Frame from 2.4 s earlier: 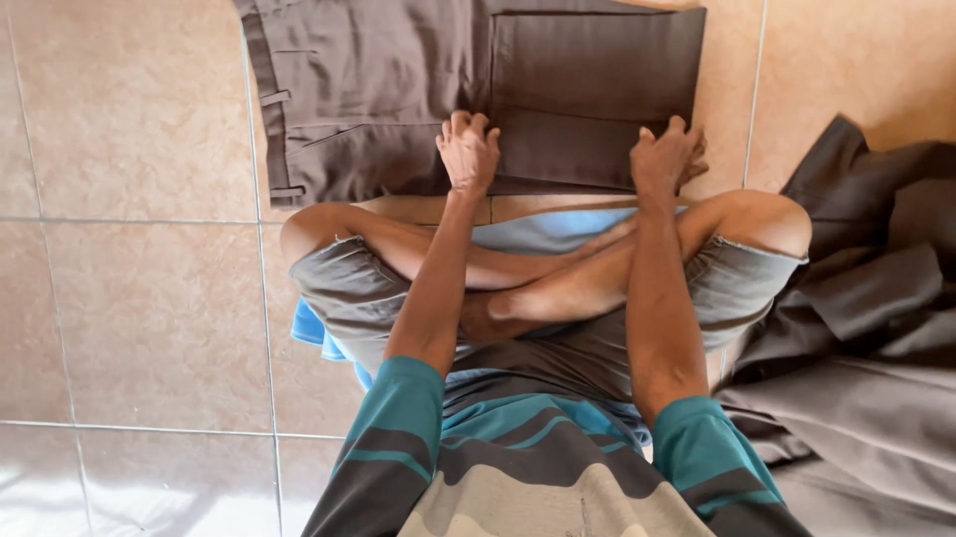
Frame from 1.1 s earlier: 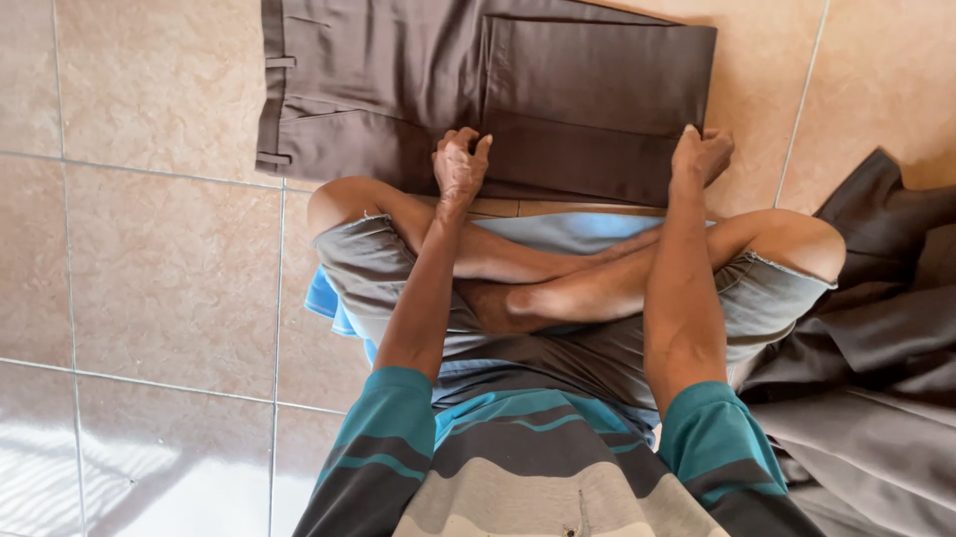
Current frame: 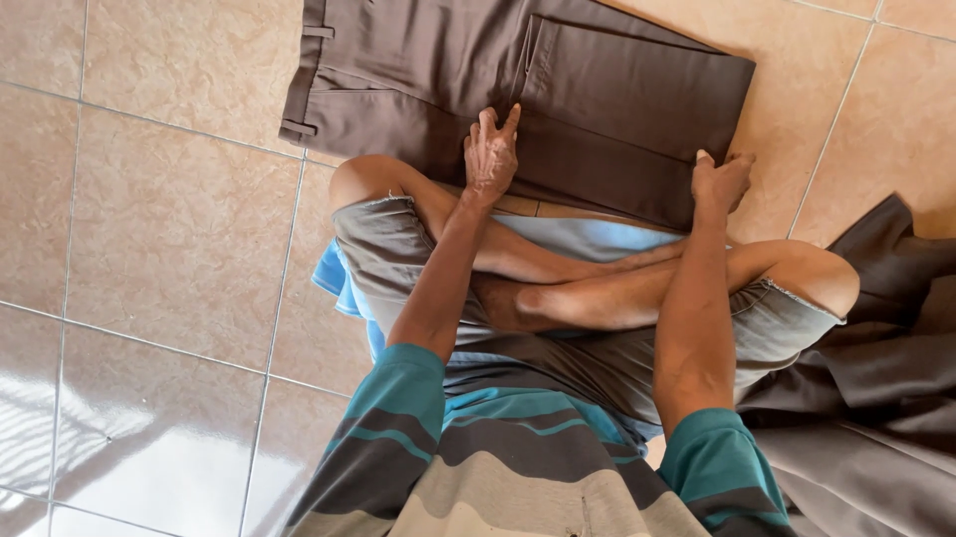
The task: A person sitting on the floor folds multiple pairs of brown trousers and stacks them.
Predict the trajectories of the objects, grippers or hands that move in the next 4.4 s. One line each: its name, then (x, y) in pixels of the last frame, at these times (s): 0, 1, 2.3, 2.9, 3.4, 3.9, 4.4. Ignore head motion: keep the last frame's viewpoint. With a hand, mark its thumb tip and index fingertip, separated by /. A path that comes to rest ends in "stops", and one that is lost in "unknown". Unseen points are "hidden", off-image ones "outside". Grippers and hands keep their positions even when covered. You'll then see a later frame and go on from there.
brown trousers: (508, 101) (491, 93) (572, 97) (562, 83) (486, 58) (585, 72) (608, 83)
left hand: (513, 130)/(516, 106) (539, 170)/(564, 166) (467, 109)/(459, 111) (491, 106)/(466, 100) outside (563, 199)/(589, 159) (555, 179)/(542, 170)
right hand: (704, 153)/(742, 152) (449, 57)/(453, 42) (658, 147)/(680, 141) (623, 130)/(649, 109) outside (656, 157)/(649, 161) (636, 157)/(657, 157)

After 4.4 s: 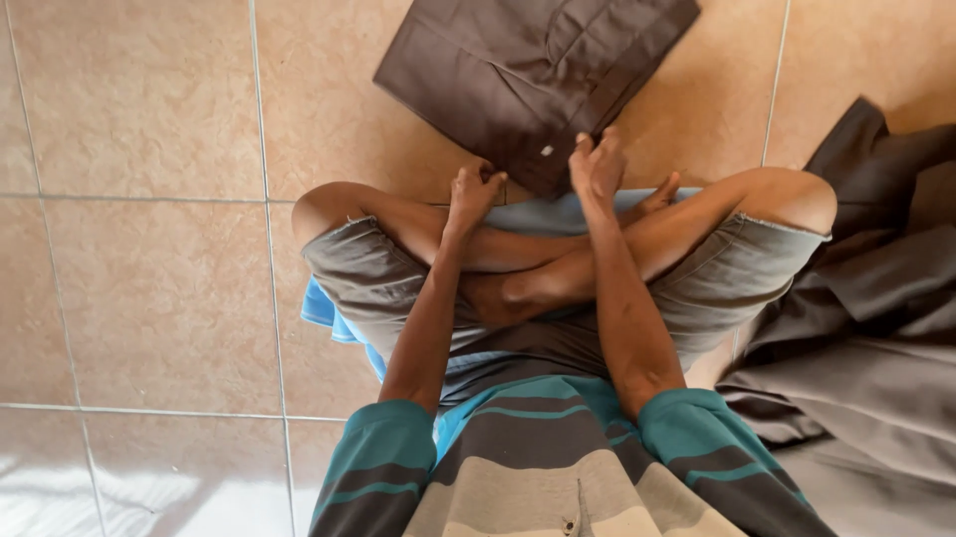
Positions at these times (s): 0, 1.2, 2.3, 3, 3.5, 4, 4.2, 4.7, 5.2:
brown trousers: (538, 72) (557, 85) (528, 80) (498, 72) (498, 76) (502, 82) (507, 73) (507, 73) (496, 70)
left hand: (509, 177)/(496, 170) (494, 210)/(490, 206) (433, 118)/(393, 107) (418, 135)/(386, 106) (429, 129)/(389, 106) (421, 127)/(391, 87) (416, 127)/(384, 97) (398, 61)/(373, 54) (408, 124)/(389, 118)
right hand: (583, 138)/(604, 132) (672, 79)/(701, 41) (494, 208)/(518, 165) (584, 129)/(603, 133) (588, 115)/(609, 118) (548, 133)/(579, 96) (549, 132)/(578, 94) (559, 119)/(592, 86) (583, 111)/(611, 93)

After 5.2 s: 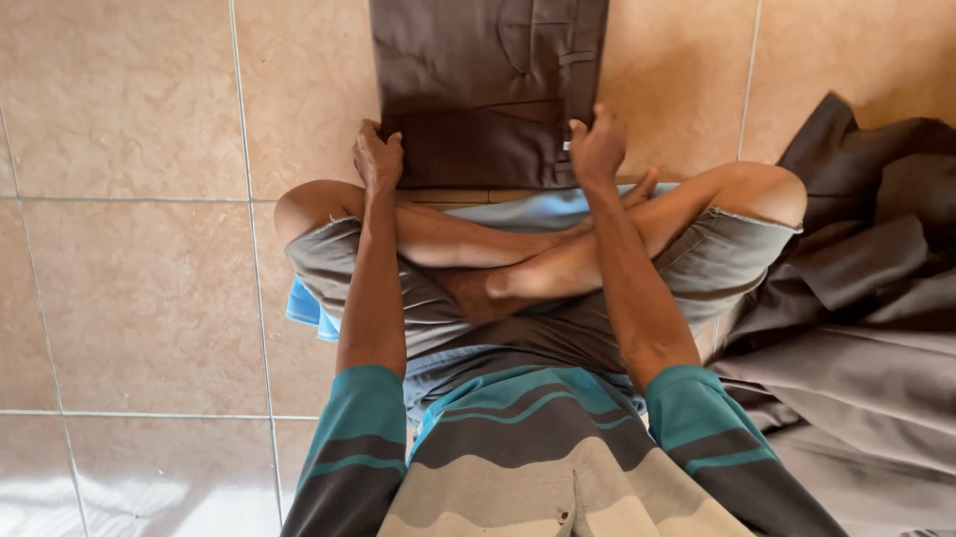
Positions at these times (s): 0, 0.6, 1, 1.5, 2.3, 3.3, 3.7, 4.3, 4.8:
brown trousers: (487, 82) (488, 90) (494, 103) (495, 97) (487, 87) (511, 86) (520, 86) (503, 101) (515, 93)
left hand: (399, 135)/(380, 128) (398, 137)/(371, 126) (414, 139)/(384, 98) (416, 124)/(377, 86) (408, 132)/(383, 123) (394, 135)/(390, 116) (408, 119)/(387, 84) (416, 134)/(391, 106) (430, 117)/(364, 100)
right hand: (573, 123)/(601, 104) (581, 120)/(600, 112) (552, 131)/(584, 99) (571, 125)/(604, 93) (576, 121)/(580, 106) (589, 129)/(598, 136) (594, 113)/(609, 121) (589, 115)/(600, 105) (582, 93)/(612, 102)

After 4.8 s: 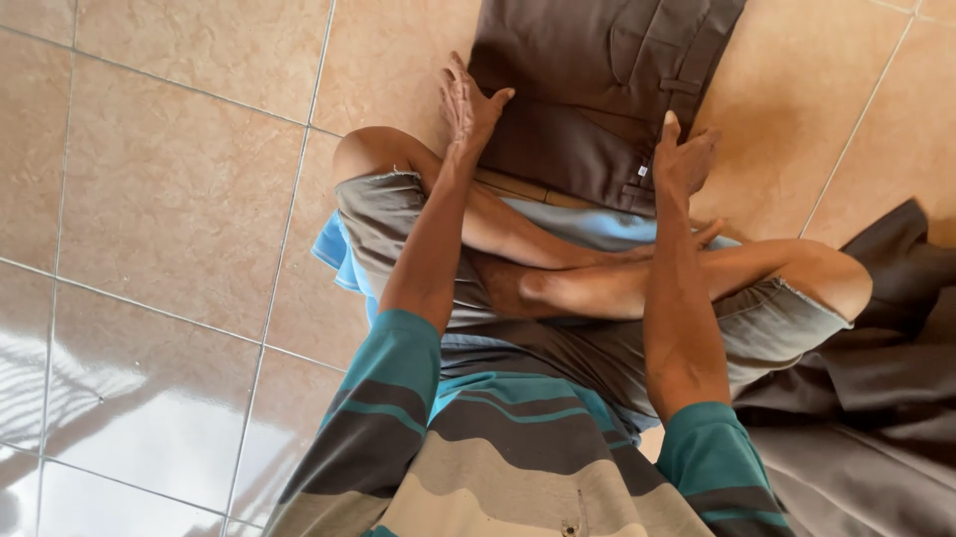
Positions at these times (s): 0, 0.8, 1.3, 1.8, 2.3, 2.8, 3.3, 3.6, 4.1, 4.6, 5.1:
brown trousers: (597, 92) (538, 73) (173, 185) (133, 282) (164, 257) (203, 259) stops
left hand: (510, 91)/(450, 54) (424, 86)/(419, 69) outside (139, 363)/(147, 367) (192, 327)/(178, 340) (162, 249)/(108, 266) (587, 217)/(559, 157) (899, 490)/outside outside outside outside
right hand: (673, 115)/(700, 133) (636, 55)/(642, 62) (197, 73)/(225, 80) (166, 230)/(100, 197) (226, 238)/(194, 209) (256, 140)/(232, 96) (769, 311)/(832, 308) outside outside outside outside

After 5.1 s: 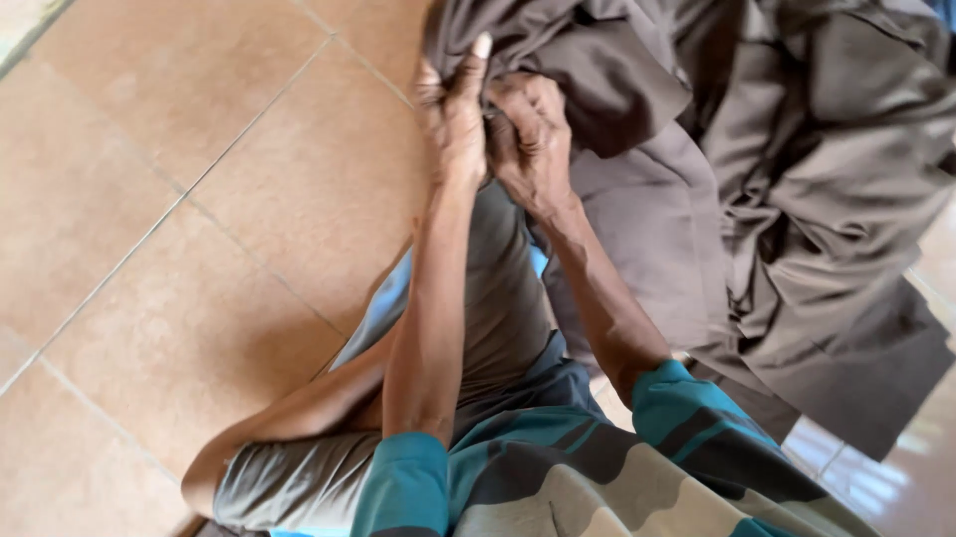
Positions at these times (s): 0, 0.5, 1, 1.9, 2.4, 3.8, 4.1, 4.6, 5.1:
brown trousers: (575, 90) (263, 255) (250, 272) (235, 293) (208, 323) (138, 391) (105, 420) (145, 394) (202, 358)
left hand: (483, 36)/(466, 24) (269, 287)/(282, 295) (238, 303)/(253, 305) (318, 307)/(270, 298) (156, 360)/(122, 348) (245, 342)/(161, 331) (212, 372)/(162, 359) (179, 379)/(169, 372) (120, 437)/(140, 423)
right hand: (494, 105)/(476, 100) (330, 296)/(282, 278) (340, 201)/(356, 180) (251, 285)/(209, 265) (291, 331)/(300, 294) (260, 318)/(240, 303) (222, 343)/(212, 348) (219, 344)/(197, 333) (325, 308)/(324, 294)

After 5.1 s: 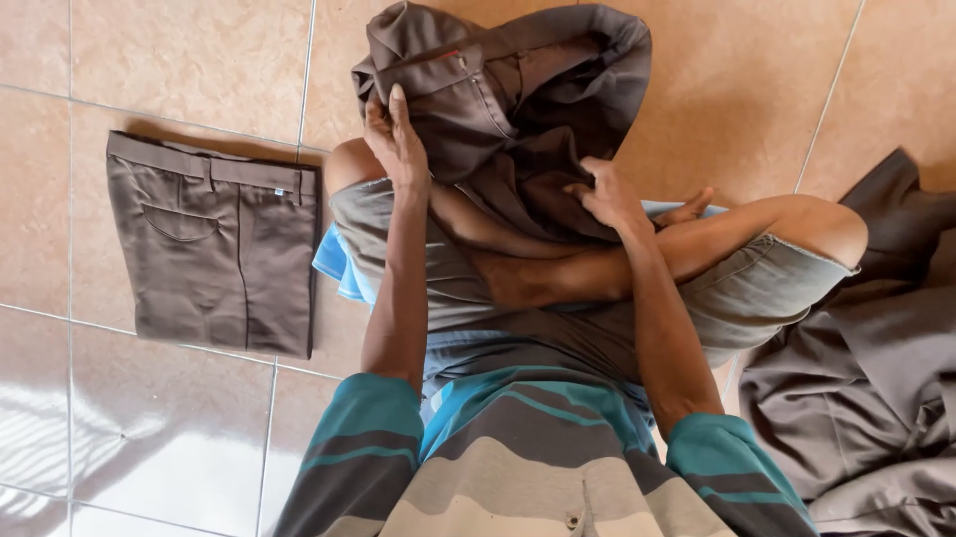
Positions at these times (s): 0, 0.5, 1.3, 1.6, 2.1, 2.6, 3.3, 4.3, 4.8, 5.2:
brown trousers: (500, 119) (528, 101) (534, 103) (535, 109) (526, 105) (515, 107) (518, 111) (531, 125) (511, 125) (508, 120)
left hand: (393, 92)/(404, 95) (554, 134)/(542, 128) (532, 115)/(515, 111) (500, 105)/(497, 111) (511, 84)/(502, 94) (538, 124)/(525, 118) (510, 50)/(508, 44) (577, 104)/(594, 82) (531, 117)/(560, 96) (568, 138)/(564, 94)
right hand: (572, 190)/(588, 182) (675, 125)/(675, 143) (590, 159)/(591, 164) (630, 175)/(671, 154) (527, 245)/(512, 216) (579, 185)/(596, 199) (580, 155)/(584, 178) (620, 151)/(618, 132) (594, 123)/(582, 110) (578, 103)/(571, 96)

